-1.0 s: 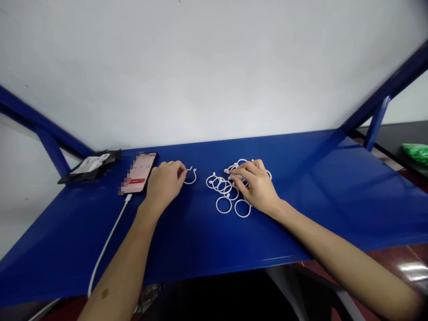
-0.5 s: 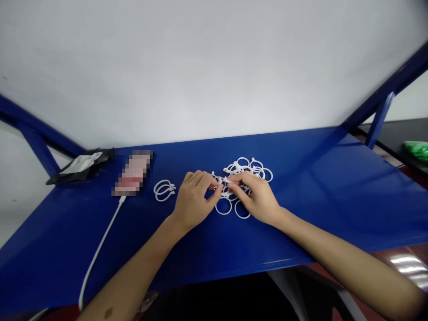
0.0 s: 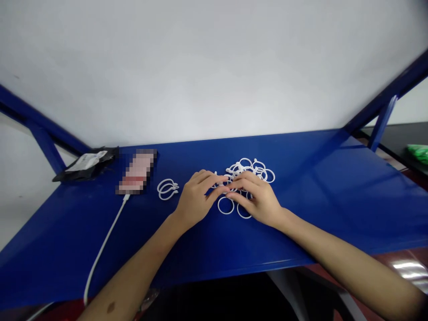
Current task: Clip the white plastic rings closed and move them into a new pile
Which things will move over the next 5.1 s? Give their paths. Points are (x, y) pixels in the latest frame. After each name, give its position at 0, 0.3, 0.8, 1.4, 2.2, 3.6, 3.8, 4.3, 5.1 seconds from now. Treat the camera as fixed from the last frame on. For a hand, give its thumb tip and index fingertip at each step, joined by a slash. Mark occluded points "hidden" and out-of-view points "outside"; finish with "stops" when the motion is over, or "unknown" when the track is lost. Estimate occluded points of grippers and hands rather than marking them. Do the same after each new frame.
white plastic ring: (225, 187) (229, 189) (229, 204) (230, 204) hidden hidden hidden hidden hidden
white plastic ring: (168, 192) (168, 192) (168, 192) (168, 192) (171, 189) (230, 194) (229, 201) hidden hidden
white plastic ring: (165, 186) (165, 186) (165, 186) (165, 186) (165, 186) (165, 186) (165, 186) (165, 186) (183, 185)
left hand: (226, 185)/(228, 181) (229, 188)/(232, 184) (228, 193)/(225, 193) (229, 192)/(226, 196) (172, 184)/(180, 179) (228, 183)/(219, 190) (229, 190)/(222, 197) (222, 175)/(220, 177) (185, 181)/(190, 175)
right hand: (229, 194)/(228, 189) (233, 187)/(229, 180) (233, 197)/(234, 201) (235, 198)/(232, 202) (232, 176)/(229, 172) (234, 187)/(230, 188) (234, 195)/(229, 197) (238, 175)/(235, 169) (242, 173)/(238, 172)

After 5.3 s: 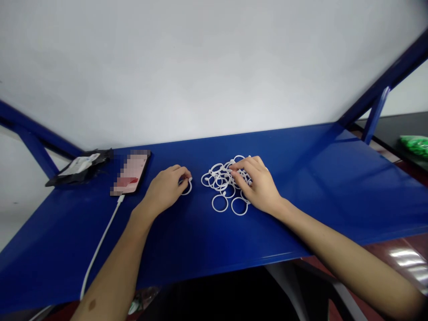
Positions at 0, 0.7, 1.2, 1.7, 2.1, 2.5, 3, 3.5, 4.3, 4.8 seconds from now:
white plastic ring: (185, 185) (224, 183) (225, 182) (228, 189) (228, 194) (226, 196) hidden hidden hidden hidden
left hand: (188, 178)/(191, 179) (217, 184)/(219, 177) (219, 183)/(218, 180) (219, 184)/(222, 182) (218, 184)/(221, 187) (217, 183)/(221, 186) (211, 173)/(215, 169) (200, 172)/(204, 168) (203, 172)/(205, 165) (203, 173)/(205, 165)
right hand: (234, 172)/(229, 172) (229, 182)/(222, 183) (227, 188)/(220, 182) (229, 182)/(225, 179) (228, 189)/(228, 190) (227, 189)/(230, 194) (231, 170)/(229, 172) (247, 153)/(243, 152) (254, 148)/(246, 152) (250, 152)/(244, 154)

